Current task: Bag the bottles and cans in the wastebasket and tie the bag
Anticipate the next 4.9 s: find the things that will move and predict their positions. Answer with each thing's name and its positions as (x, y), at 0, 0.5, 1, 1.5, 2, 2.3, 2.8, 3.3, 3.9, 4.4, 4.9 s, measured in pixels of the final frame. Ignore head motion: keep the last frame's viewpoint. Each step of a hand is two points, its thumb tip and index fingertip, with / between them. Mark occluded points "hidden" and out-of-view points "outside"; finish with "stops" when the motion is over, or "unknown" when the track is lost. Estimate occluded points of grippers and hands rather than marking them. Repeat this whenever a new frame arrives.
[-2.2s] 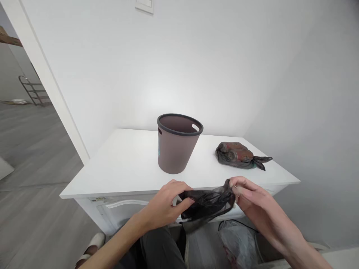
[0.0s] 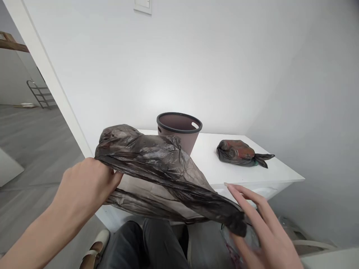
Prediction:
brown wastebasket: (181, 132) (181, 132) (181, 132) (181, 132) (181, 132) (181, 132) (177, 144) (175, 147) (184, 135) (212, 132) (213, 133)
black plastic trash bag: (165, 172) (153, 152) (191, 106) (181, 129) (183, 136) (180, 133) (178, 137) (177, 138) (186, 127) (214, 124) (215, 125)
right hand: (239, 228)/(229, 197) (166, 179)/(160, 174) (201, 111)/(200, 113) (169, 115)/(167, 120) (170, 108)/(168, 112) (185, 101)/(180, 108) (199, 131)/(187, 128) (204, 132)/(203, 119) (191, 123)/(198, 124) (219, 123)/(225, 121) (216, 124)/(220, 119)

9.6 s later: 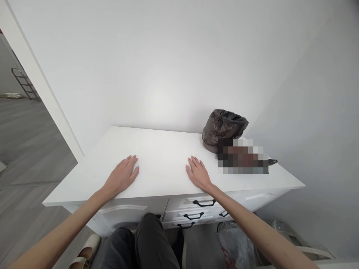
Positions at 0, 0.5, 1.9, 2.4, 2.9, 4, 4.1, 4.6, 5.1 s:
black plastic trash bag: (242, 158) (242, 158) (242, 158) (246, 159) (233, 158) (178, 159) (180, 161) (184, 161) (190, 166)
left hand: (138, 168)/(138, 160) (138, 168)/(137, 160) (138, 168)/(138, 160) (139, 168)/(138, 159) (138, 168)/(138, 159) (142, 172)/(147, 167) (151, 177)/(157, 170) (170, 179)/(178, 162) (164, 172)/(166, 162)

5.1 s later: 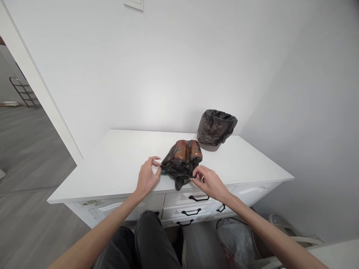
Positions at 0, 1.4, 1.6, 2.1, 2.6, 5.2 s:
black plastic trash bag: (181, 161) (177, 165) (179, 166) (179, 164) (184, 162) (176, 167)
orange soda can: (180, 151) (175, 162) (177, 163) (177, 161) (181, 162) (103, 158)
orange soda can: (195, 150) (200, 155) (202, 158) (199, 156) stops
left hand: (159, 169)/(161, 160) (164, 190)/(169, 186) (161, 193)/(164, 193) (167, 190)/(171, 189) (181, 182)/(187, 170) (104, 174)/(92, 161)
right hand: (191, 178)/(194, 178) (184, 194)/(175, 182) (187, 196)/(182, 193) (190, 188)/(186, 192) (197, 185)/(195, 169) (161, 186)/(163, 190)

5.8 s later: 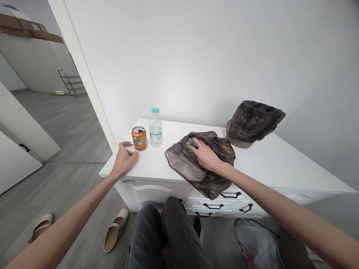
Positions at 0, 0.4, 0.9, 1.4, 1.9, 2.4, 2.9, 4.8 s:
black plastic trash bag: (199, 164) (200, 161) (201, 161) (193, 163) (193, 163) (193, 163) (195, 158) (217, 195)
clear bottle with teal cap: (192, 144) (184, 141) (188, 141) (187, 105) (157, 116) (148, 115) stops
left hand: (138, 153)/(131, 145) (137, 154)/(131, 146) (136, 154)/(130, 147) (138, 153)/(129, 145) (138, 155)/(129, 146) (138, 156)/(129, 147) (138, 154)/(131, 146) (187, 159)/(175, 145)
right hand: (203, 156)/(188, 146) (189, 146)/(180, 139) (188, 145)/(184, 142) (192, 102)/(197, 92) (154, 113)/(156, 110) (154, 111)/(155, 107) (193, 164)/(197, 167) (226, 172)/(219, 169)

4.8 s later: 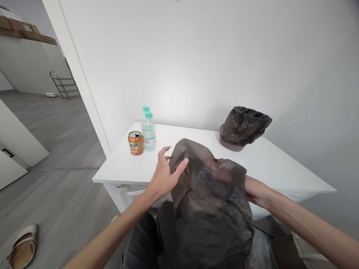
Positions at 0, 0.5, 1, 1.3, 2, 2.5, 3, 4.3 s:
black plastic trash bag: (210, 198) (211, 199) (194, 186) (194, 177) (191, 176) (195, 176) (203, 185) (234, 170)
orange soda can: hidden (239, 180) (241, 151) (182, 133) (159, 136) stops
left hand: (182, 163)/(170, 150) (194, 160)/(191, 155) (173, 151)/(170, 147) (173, 153)/(170, 149) (173, 155)/(170, 151) (173, 153)/(170, 149) (191, 163)/(181, 146) (198, 160)/(186, 141)
right hand: (218, 176)/(212, 173) (224, 171)/(217, 171) (239, 143)/(226, 147) (179, 137)/(186, 131) (159, 145)/(160, 132) (169, 138)/(167, 127) (231, 208)/(225, 206) (217, 160)/(215, 144)

